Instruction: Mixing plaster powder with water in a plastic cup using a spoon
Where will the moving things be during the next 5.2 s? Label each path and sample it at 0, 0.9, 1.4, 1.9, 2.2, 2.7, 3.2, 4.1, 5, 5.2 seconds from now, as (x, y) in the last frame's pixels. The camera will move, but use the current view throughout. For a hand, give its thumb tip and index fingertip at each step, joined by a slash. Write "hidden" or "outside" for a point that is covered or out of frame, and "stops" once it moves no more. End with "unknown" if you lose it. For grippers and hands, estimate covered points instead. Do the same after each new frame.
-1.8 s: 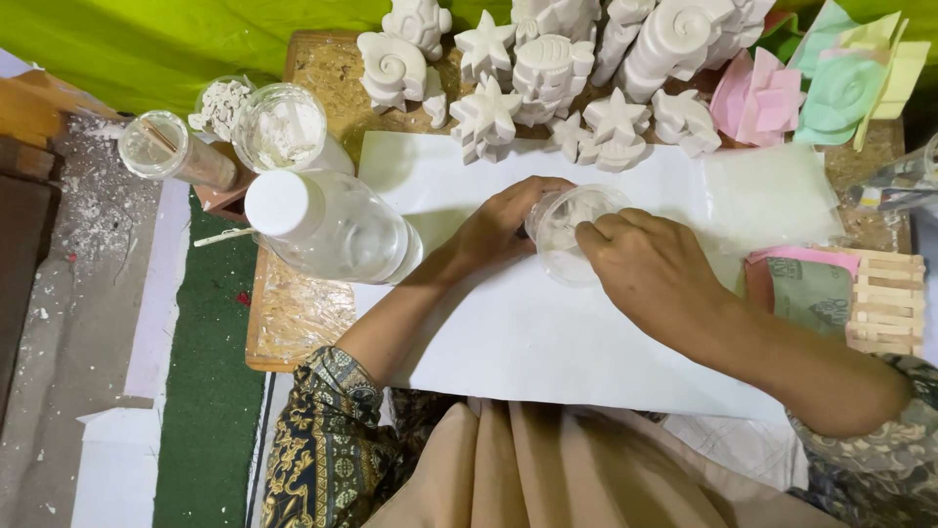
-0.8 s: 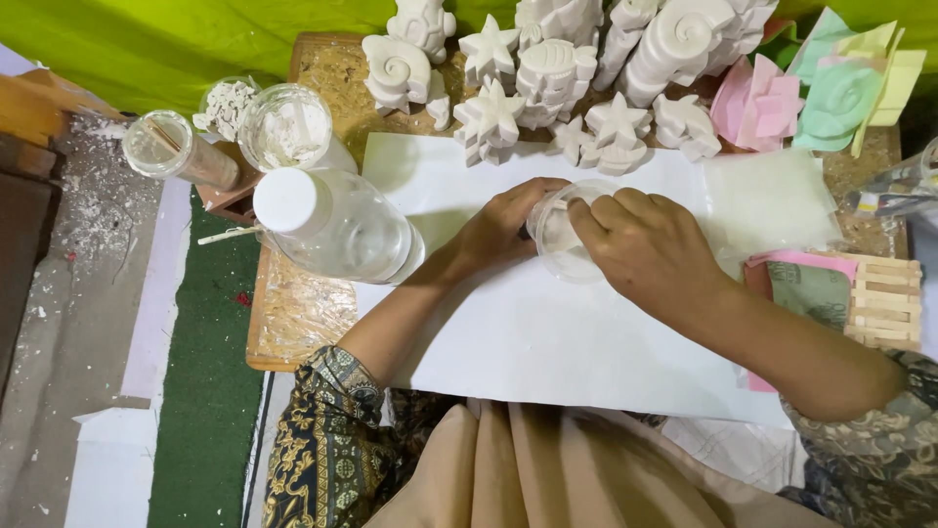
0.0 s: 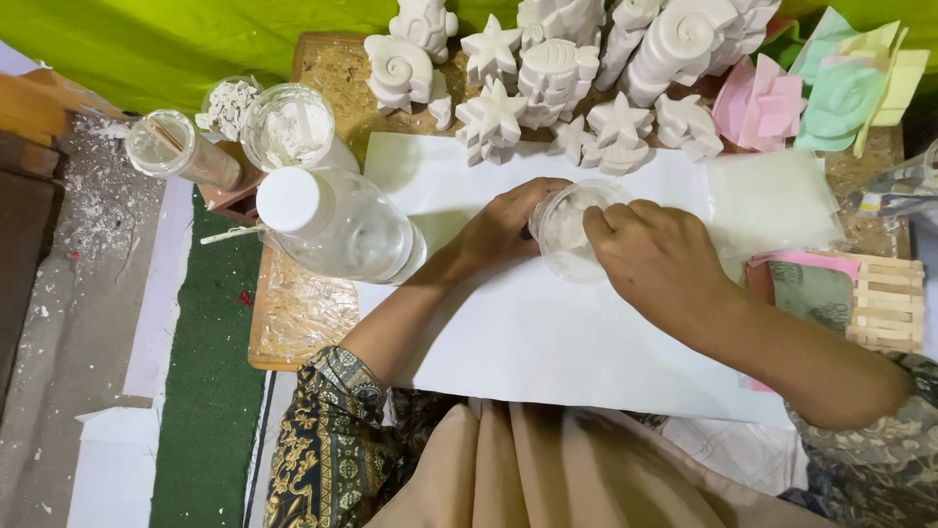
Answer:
small mixing spoon: (579, 216) (566, 212) (566, 231) (576, 235) (575, 212) (566, 221) (563, 230) (584, 237) (584, 219) (573, 236)
right hand: (620, 223)/(611, 241) (613, 212)/(589, 217) (620, 225)/(619, 260) (618, 231)/(621, 260) (618, 214)/(602, 219) (609, 225)/(599, 243) (611, 230)/(598, 247) (626, 231)/(621, 255) (636, 220)/(617, 239) (619, 230)/(613, 258)

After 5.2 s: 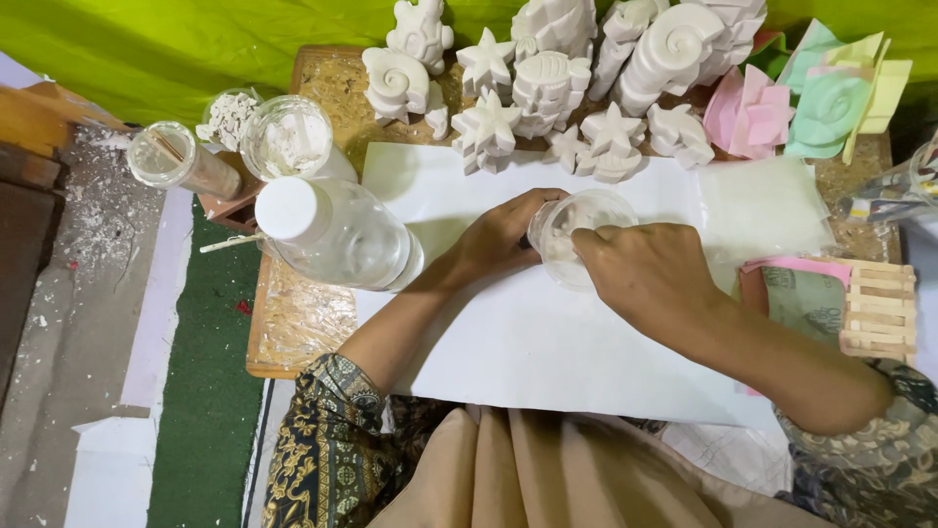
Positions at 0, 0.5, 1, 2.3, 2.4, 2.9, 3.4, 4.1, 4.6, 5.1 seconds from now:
small mixing spoon: (566, 239) (572, 242) (569, 241) (553, 221) (553, 234) (557, 230) (559, 231) (568, 239) (561, 247) (561, 240)
right hand: (611, 233)/(605, 261) (612, 233)/(612, 259) (612, 234)/(612, 261) (589, 223)/(577, 234) (597, 231)/(585, 246) (604, 227)/(593, 245) (591, 238)/(589, 248) (613, 237)/(598, 244) (601, 246)/(605, 271) (605, 239)/(605, 261)

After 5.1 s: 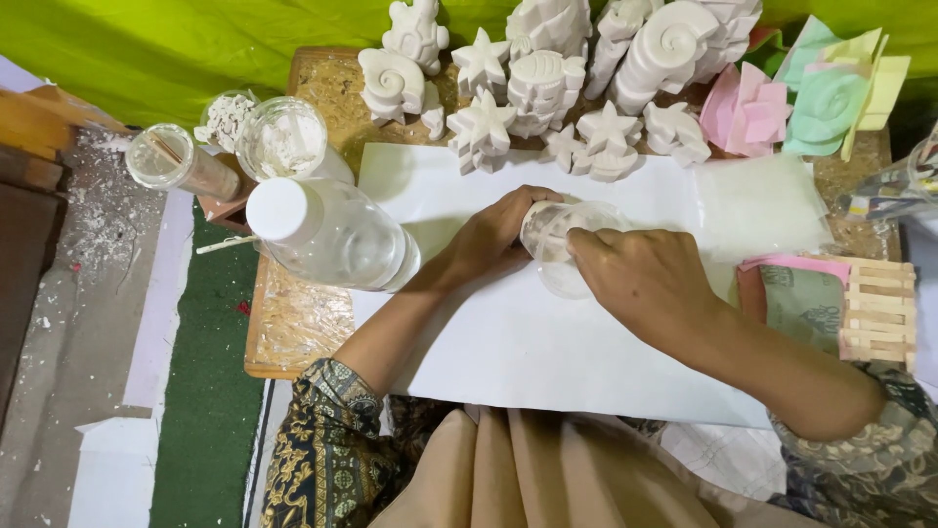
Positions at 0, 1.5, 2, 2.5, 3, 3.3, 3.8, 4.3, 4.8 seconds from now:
right hand: (601, 238)/(601, 261) (605, 224)/(592, 238) (611, 230)/(607, 256) (611, 228)/(607, 262) (602, 228)/(604, 266) (606, 239)/(614, 278) (601, 237)/(610, 276) (603, 242)/(595, 259) (610, 236)/(599, 249)

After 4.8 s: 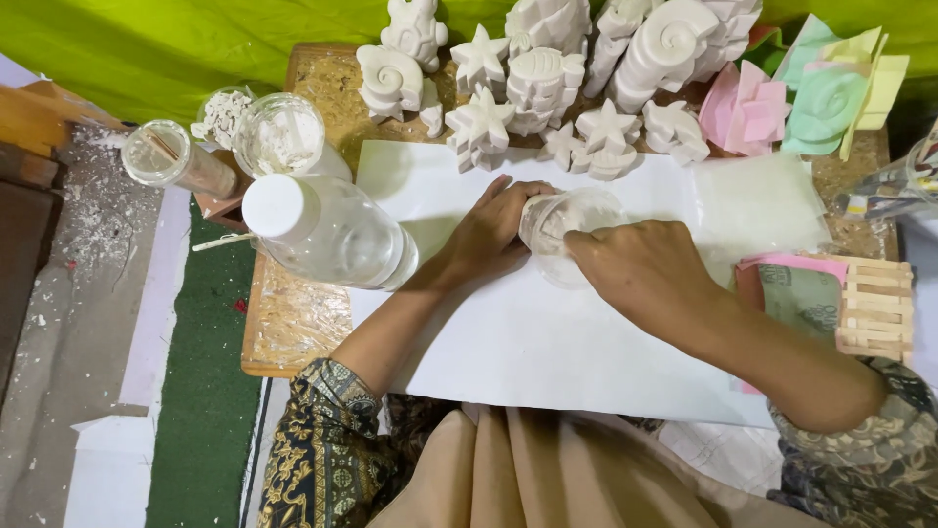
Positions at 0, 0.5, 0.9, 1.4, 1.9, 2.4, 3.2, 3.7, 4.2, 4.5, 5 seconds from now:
small mixing spoon: (555, 239) (554, 234) (570, 211) (569, 219) (560, 230) (551, 224) (564, 214) (563, 210) (550, 211) (557, 237) (563, 222)
right hand: (607, 236)/(596, 249) (606, 234)/(578, 231) (614, 217)/(597, 231) (615, 223)/(610, 254) (613, 229)/(607, 257) (600, 222)/(598, 250) (615, 219)/(611, 252) (609, 217)/(596, 233) (596, 221)/(572, 218) (606, 229)/(593, 241) (614, 223)/(599, 236)

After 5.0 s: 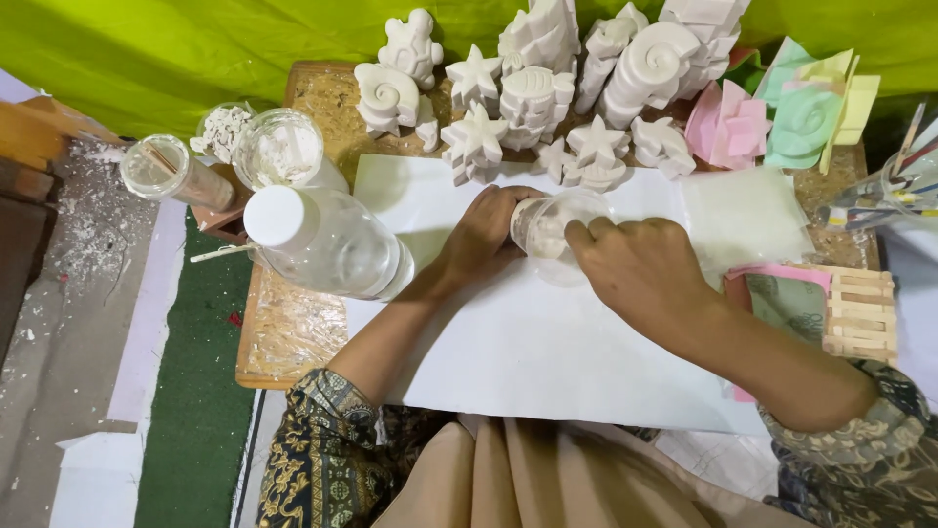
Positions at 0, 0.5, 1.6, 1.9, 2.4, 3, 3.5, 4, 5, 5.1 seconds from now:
small mixing spoon: (557, 232) (550, 230) (547, 225) (550, 229) (560, 238) (558, 222) (538, 241) (553, 239) stops
right hand: (607, 233)/(592, 245) (604, 230)/(583, 233) (600, 230)/(588, 248) (597, 233)/(592, 251) (602, 235)/(598, 259) (606, 230)/(599, 259) (587, 243)/(582, 268) (596, 232)/(593, 251) (587, 241)/(594, 272) (586, 235)/(593, 268)

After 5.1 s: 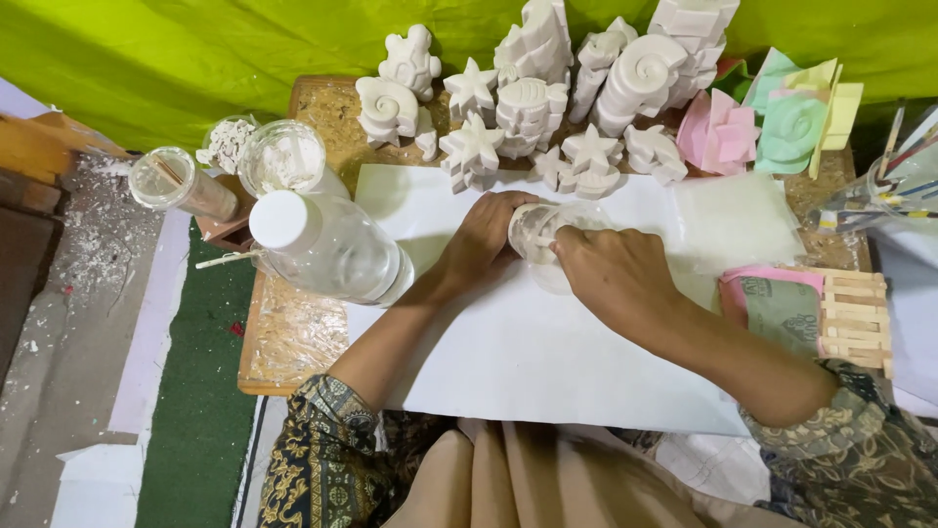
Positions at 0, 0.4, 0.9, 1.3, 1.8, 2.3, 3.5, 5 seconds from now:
right hand: (580, 238)/(588, 270) (583, 248)/(591, 283) (583, 242)/(590, 276) (570, 239)/(582, 271) (569, 237)/(581, 271) (588, 235)/(581, 247) (596, 233)/(589, 254) (597, 244)/(593, 264)

